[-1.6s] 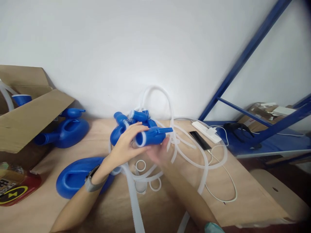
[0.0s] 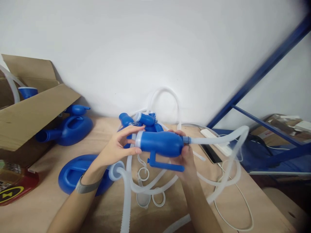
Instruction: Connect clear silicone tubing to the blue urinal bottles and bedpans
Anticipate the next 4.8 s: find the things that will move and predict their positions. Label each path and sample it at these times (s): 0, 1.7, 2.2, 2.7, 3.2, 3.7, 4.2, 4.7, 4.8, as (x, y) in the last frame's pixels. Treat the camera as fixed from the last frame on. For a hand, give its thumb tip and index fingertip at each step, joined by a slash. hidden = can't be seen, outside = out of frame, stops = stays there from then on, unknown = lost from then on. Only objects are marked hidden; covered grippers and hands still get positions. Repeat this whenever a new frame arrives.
small blue urinal receiver with lid: (162, 143) (161, 182) (159, 180) (175, 154) (180, 150) (177, 158) (182, 153) stops
clear corrugated tube: (228, 170) (231, 191) (217, 216) (259, 158) (272, 164) (284, 171) (296, 182) (287, 217) (289, 221)
left hand: (142, 150)/(144, 127) (144, 190)/(146, 159) (150, 172)/(154, 139) (152, 155)/(153, 129) (159, 157)/(159, 139) (155, 158)/(155, 135) (156, 158)/(153, 134) (160, 161)/(155, 158) (155, 159)/(153, 157)
right hand: (187, 147)/(177, 132) (184, 181)/(182, 180) (174, 200)/(181, 202) (196, 147)/(194, 148) (201, 144)/(198, 144) (197, 152)/(195, 153) (203, 150)/(202, 150) (207, 151)/(207, 153) (205, 153)/(205, 154)

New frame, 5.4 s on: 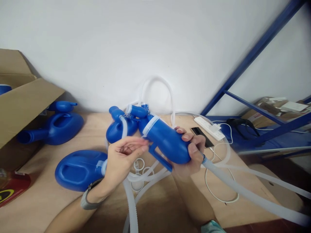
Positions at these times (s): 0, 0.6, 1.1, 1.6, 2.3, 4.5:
small blue urinal receiver with lid: (168, 140) (177, 136) (176, 137) (176, 137) (172, 140) (41, 177)
clear corrugated tube: (262, 203) (272, 178) (273, 182) (274, 188) (275, 186) (178, 227)
left hand: (150, 148)/(145, 142) (150, 148)/(143, 150) (150, 155)/(155, 147) (142, 151)/(153, 147) (148, 154)/(154, 149) (36, 189)/(5, 192)
right hand: (190, 144)/(191, 146) (200, 131)/(196, 133) (200, 131)/(196, 135) (200, 133)/(197, 137) (196, 135)/(192, 140) outside

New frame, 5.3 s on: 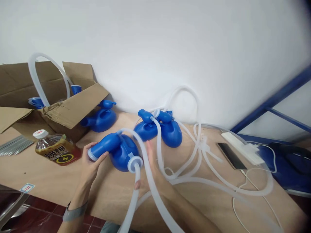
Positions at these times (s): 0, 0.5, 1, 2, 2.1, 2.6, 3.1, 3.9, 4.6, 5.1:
small blue urinal receiver with lid: (105, 146) (118, 145) (116, 142) (113, 122) (115, 120) (125, 108) (124, 110) stops
blue urinal bottle with hose cap: (124, 154) (124, 156) (125, 155) (123, 136) (124, 134) (128, 120) stops
clear corrugated tube: (163, 210) (232, 190) outside (181, 186) (184, 191) (172, 213) (169, 215) (153, 179) (158, 179) (167, 180)
blue urinal bottle with clipped-on receiver: (104, 120) (104, 120) (104, 120) (104, 120) (104, 120) (104, 120) (106, 119) (110, 140) (128, 167) (135, 171)
left hand: (108, 151)/(97, 144) (121, 150)/(109, 140) (119, 171)/(112, 157) (121, 142)/(115, 136) (123, 139)/(116, 133) (129, 124)/(126, 117) (115, 117)/(111, 113) (112, 148)/(108, 135) (113, 152)/(114, 142) (121, 162)/(121, 140)

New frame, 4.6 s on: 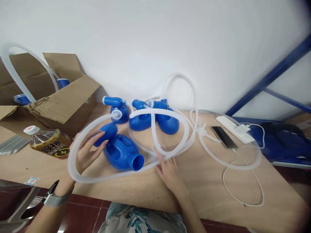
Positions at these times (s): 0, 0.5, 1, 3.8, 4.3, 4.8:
clear corrugated tube: (155, 163) (164, 163) (172, 170) (144, 182) stops
blue urinal bottle with clipped-on receiver: (121, 152) (128, 154) (139, 159) hidden hidden hidden
large white silicone ring: (165, 154) (165, 154) (165, 154) (182, 184) (178, 177) (174, 170)
left hand: (107, 142)/(107, 132) (117, 150)/(115, 130) (129, 165)/(135, 154) unknown
right hand: (157, 164)/(155, 150) (167, 163)/(159, 155) (174, 164)/(170, 153) (165, 186)/(160, 172) (189, 196)/(183, 183) (168, 177)/(179, 179)

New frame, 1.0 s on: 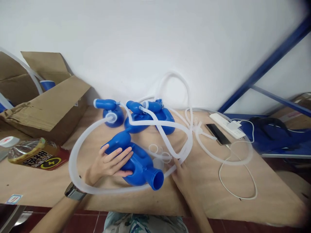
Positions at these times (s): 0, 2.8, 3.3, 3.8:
clear corrugated tube: (170, 171) (142, 186) stops
large white silicone ring: (166, 157) (181, 187) (177, 179) (173, 172)
right hand: (171, 165)/(168, 154) (165, 191)/(158, 176) (188, 196)/(181, 183) (167, 182)/(179, 182)

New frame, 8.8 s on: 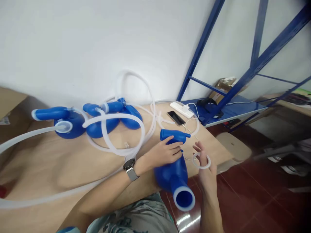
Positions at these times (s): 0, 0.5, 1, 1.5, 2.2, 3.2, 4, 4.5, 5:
blue urinal bottle with clipped-on receiver: (171, 171) (166, 158) (165, 157) (166, 153) (166, 157) (165, 160) (158, 158) (157, 158) (157, 161)
large white silicone ring: (184, 199) (176, 180) (176, 180) (176, 180) (180, 186) (183, 186) (165, 188) (165, 188) (165, 193)
small white silicone ring: (202, 161) (161, 126) (160, 131) (150, 125) (155, 131) hidden (148, 131) (149, 131) (147, 133)
translucent round lid with tether: hidden hidden hidden (132, 152) (132, 152) hidden (128, 158) (133, 142) (146, 133)
left hand: (177, 152)/(179, 153) (163, 142)/(166, 130) (162, 133)/(163, 126) (152, 129)/(152, 122) (154, 137)/(162, 136) (161, 145)/(167, 132) (121, 167)/(136, 159) (131, 140)/(138, 137) (145, 126)/(153, 124)
right hand: (202, 149)/(197, 141) (165, 131)/(164, 136) (160, 136)/(162, 142) (161, 134)/(161, 123) (158, 138)/(161, 126) (157, 140)/(157, 129) (153, 136)/(156, 125) (154, 138)/(156, 125) (151, 141)/(153, 127)

